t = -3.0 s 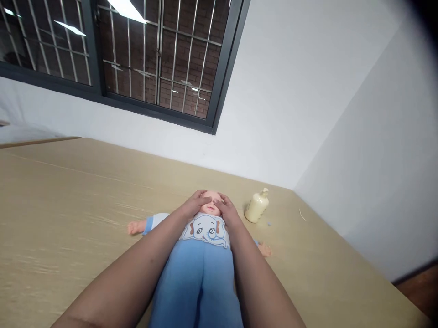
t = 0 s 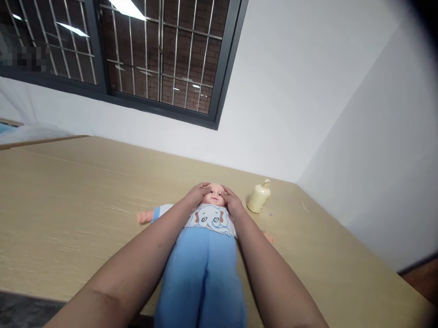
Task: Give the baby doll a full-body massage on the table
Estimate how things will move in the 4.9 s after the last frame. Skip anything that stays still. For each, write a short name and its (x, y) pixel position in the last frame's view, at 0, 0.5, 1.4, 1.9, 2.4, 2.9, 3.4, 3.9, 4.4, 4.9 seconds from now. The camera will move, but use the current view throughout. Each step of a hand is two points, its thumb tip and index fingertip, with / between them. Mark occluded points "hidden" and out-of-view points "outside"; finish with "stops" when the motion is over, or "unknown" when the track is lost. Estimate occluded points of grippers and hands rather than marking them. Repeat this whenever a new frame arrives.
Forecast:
left hand: (214, 189)/(213, 185) (215, 190)/(212, 185) (213, 189)/(212, 185) (217, 189)/(211, 184) (212, 190)/(210, 184) (213, 191)/(211, 184) (214, 189)/(211, 184) (210, 189)/(205, 182) (216, 192)/(212, 184) (213, 205)/(213, 183)
right hand: (220, 193)/(220, 186) (219, 192)/(219, 185) (220, 194)/(221, 185) (217, 191)/(220, 186) (220, 193)/(220, 185) (220, 193)/(219, 185) (220, 190)/(220, 185) (221, 193)/(220, 186) (217, 192)/(219, 186) (214, 205)/(217, 185)

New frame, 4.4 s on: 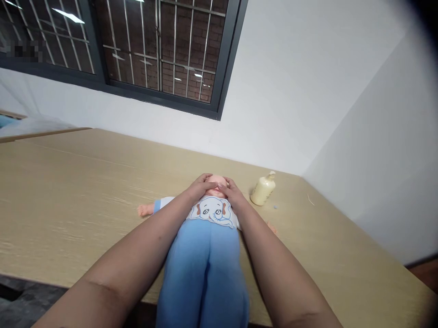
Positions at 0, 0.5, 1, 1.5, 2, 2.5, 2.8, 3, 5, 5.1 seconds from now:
baby doll in blue and white outfit: (210, 231) (209, 231) (209, 232) (208, 229) (208, 221) (207, 224) (207, 227) (207, 227) (218, 212) (218, 212)
left hand: (218, 184)/(214, 176) (216, 197)/(216, 175) (213, 188)/(214, 176) (218, 195)/(216, 176) (212, 192)/(214, 176) (211, 185)/(211, 177) unknown
right hand: (219, 184)/(221, 178) (216, 197)/(220, 177) (225, 190)/(224, 178) (216, 197)/(223, 177) (221, 199)/(223, 177) (221, 198)/(223, 177) (221, 194)/(224, 177) (222, 187)/(223, 177) (276, 147)/(268, 138) (240, 158)/(238, 152)

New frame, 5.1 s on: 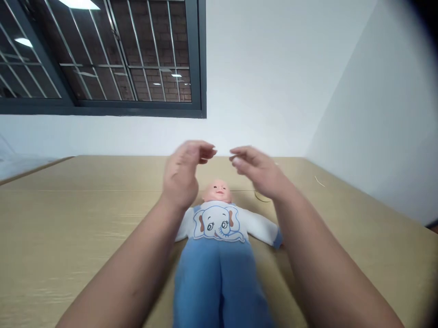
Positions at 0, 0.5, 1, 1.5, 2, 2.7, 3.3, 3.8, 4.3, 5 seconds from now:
left hand: (192, 143)/(211, 151) (223, 193)/(219, 178) (219, 203)/(210, 179) (214, 195)/(211, 181) (215, 202)/(210, 181) (218, 205)/(212, 182) (211, 190)/(213, 186) (219, 203)/(209, 182) stops
right hand: (234, 162)/(230, 154) (214, 200)/(215, 178) (223, 206)/(222, 180) (225, 201)/(224, 182) (223, 204)/(222, 182) (219, 207)/(223, 181) (226, 195)/(225, 184) (221, 207)/(228, 177) (221, 205)/(224, 181) (220, 207)/(224, 179)

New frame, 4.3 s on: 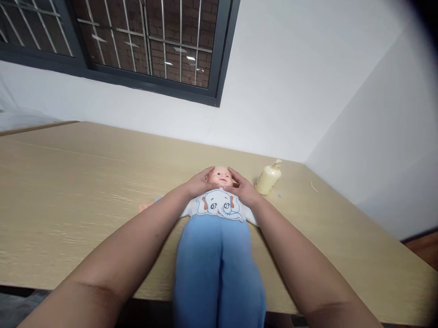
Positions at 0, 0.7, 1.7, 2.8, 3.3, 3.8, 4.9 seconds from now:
baby doll in blue and white outfit: (220, 226) (221, 226) (221, 226) (222, 226) (221, 226) (236, 227) (236, 227)
left hand: (222, 187)/(219, 168) (223, 188)/(218, 167) (224, 187)/(218, 168) (224, 186)/(221, 168) (216, 170)/(216, 169) (234, 151)/(231, 156) (234, 144)/(244, 151)
right hand: (224, 188)/(229, 168) (224, 189)/(229, 166) (223, 188)/(229, 167) (223, 187)/(229, 168) (232, 176)/(228, 170) (286, 155)/(277, 152) (271, 154)/(270, 149)

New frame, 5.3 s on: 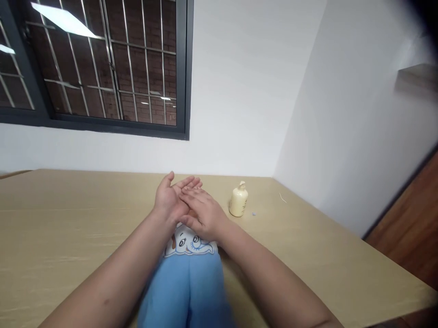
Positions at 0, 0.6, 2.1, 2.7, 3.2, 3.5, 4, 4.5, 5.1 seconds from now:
baby doll in blue and white outfit: (190, 261) (190, 261) (190, 261) (190, 261) (190, 261) (190, 261) (190, 261) (190, 261) (179, 265)
left hand: (174, 173)/(193, 177) (168, 174)/(190, 176) (172, 178)/(193, 179) (168, 177)/(189, 176) (159, 175)/(178, 175) (175, 180)/(193, 182) (169, 180)/(185, 181) (173, 185)/(185, 186) (178, 221)/(183, 224)
right hand: (177, 225)/(175, 194) (175, 226)/(175, 190) (163, 235)/(175, 191) (155, 246)/(171, 194) (161, 240)/(169, 201) (167, 231)/(176, 194) (165, 240)/(171, 201) (186, 222)/(181, 210) outside/(149, 263)

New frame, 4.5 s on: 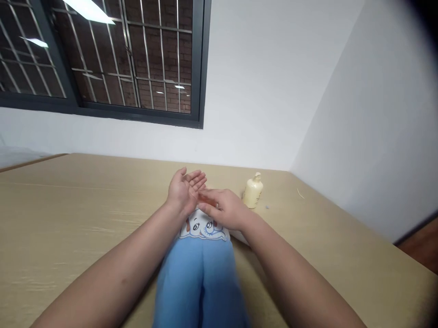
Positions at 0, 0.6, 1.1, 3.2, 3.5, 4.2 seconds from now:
left hand: (187, 170)/(199, 172) (191, 206)/(196, 209) (191, 206)/(196, 210) (201, 231)/(205, 209) unknown
right hand: (200, 207)/(195, 195) (167, 313)/(165, 241) (204, 228)/(203, 208) (178, 290)/(177, 227) (195, 255)/(191, 217) (209, 231)/(206, 207)

